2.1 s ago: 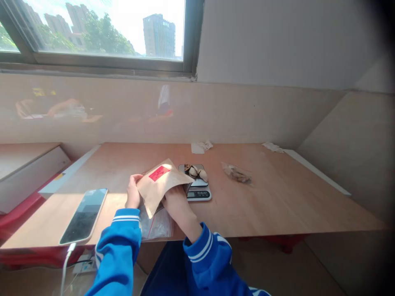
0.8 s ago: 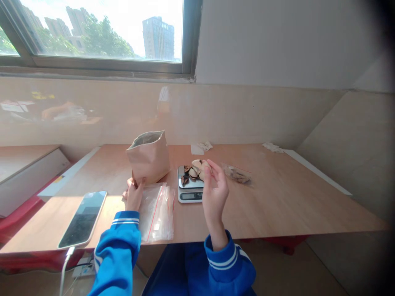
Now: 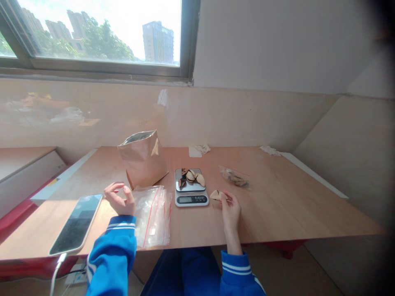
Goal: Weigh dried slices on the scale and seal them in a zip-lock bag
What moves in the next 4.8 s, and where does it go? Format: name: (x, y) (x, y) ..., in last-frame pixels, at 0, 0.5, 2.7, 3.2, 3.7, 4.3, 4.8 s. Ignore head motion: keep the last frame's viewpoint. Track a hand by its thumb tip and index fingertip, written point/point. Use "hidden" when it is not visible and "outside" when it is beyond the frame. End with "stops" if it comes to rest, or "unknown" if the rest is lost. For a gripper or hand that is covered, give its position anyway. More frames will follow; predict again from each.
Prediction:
clear zip-lock bag with red seal: (152, 215) (153, 217) (161, 193) stops
bunch of pale dried slices: (192, 178) (192, 178) (193, 177) (182, 168) (160, 190) stops
left hand: (128, 188)/(123, 185) (153, 204)/(154, 196) (148, 191)/(154, 180) (147, 191)/(154, 184) (146, 189)/(148, 184) stops
right hand: (223, 193)/(223, 192) (225, 199)/(225, 198) (203, 182)/(204, 177) (187, 173)/(188, 162) (181, 187)/(175, 182) (179, 178)/(172, 168) (189, 178)/(190, 171)

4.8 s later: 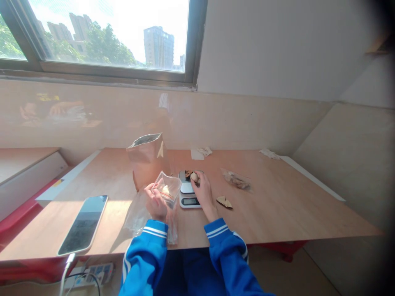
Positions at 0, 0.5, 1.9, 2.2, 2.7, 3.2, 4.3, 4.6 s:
clear zip-lock bag with red seal: (167, 192) (167, 193) (170, 188) (187, 194) (187, 209) (199, 207) (193, 210) (193, 212)
bunch of pale dried slices: (167, 192) (170, 191) (172, 189) (189, 198) (193, 209) (206, 208) (195, 209) (195, 214)
left hand: (154, 189)/(156, 185) (154, 188)/(155, 185) (157, 186)/(158, 180) (169, 190)/(166, 184) (173, 197)/(173, 195) (177, 204)/(179, 200) (169, 199)/(170, 199) (170, 200)/(170, 201)
right hand: (194, 180)/(194, 173) (190, 172)/(186, 166) (172, 203)/(181, 188) (203, 197)/(194, 185) (211, 196)/(197, 200) (223, 193)/(216, 187) (217, 198)/(209, 199) (218, 199)/(210, 200)

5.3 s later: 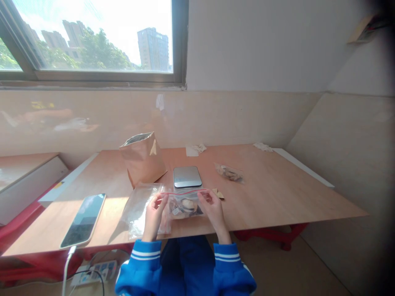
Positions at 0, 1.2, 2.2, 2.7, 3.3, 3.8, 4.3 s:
left hand: (168, 196)/(168, 194) (170, 196)/(172, 197) (175, 199)/(176, 196) (175, 199)/(176, 197) (178, 200)/(179, 199) (181, 200)/(181, 198) (183, 203)/(183, 201)
right hand: (199, 193)/(199, 193) (196, 196)/(194, 194) (194, 198)/(193, 196) (192, 198)/(192, 198) (189, 200)/(188, 199) (191, 198)/(190, 197) (186, 201)/(183, 201)

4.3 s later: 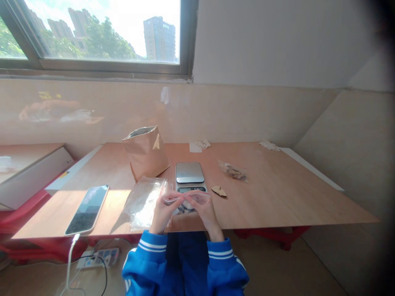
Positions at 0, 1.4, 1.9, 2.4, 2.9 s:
clear zip-lock bag with red seal: (185, 204) (186, 204) (236, 176) stops
bunch of pale dried slices: (186, 206) (188, 206) (238, 181) stops
left hand: (184, 199)/(184, 197) (173, 189)/(181, 199) (141, 186)/(158, 189) (142, 183)/(135, 177) (148, 173)/(137, 165)
right hand: (187, 197)/(185, 196) (207, 187)/(191, 195) (265, 169)/(247, 175) (236, 175)/(238, 170) (216, 186)/(214, 182)

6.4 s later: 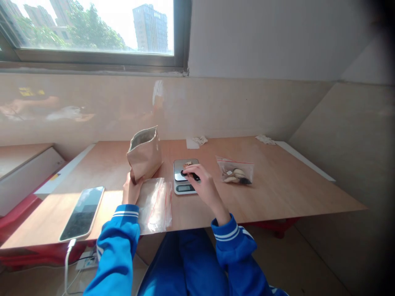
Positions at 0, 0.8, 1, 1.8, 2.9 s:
brown paper pouch: (145, 155) (143, 156) (143, 156) (145, 157) (153, 163)
right hand: (188, 176)/(183, 175) (180, 177)/(178, 177) (184, 177)/(179, 174) (195, 175)/(191, 168) (176, 176)/(169, 165)

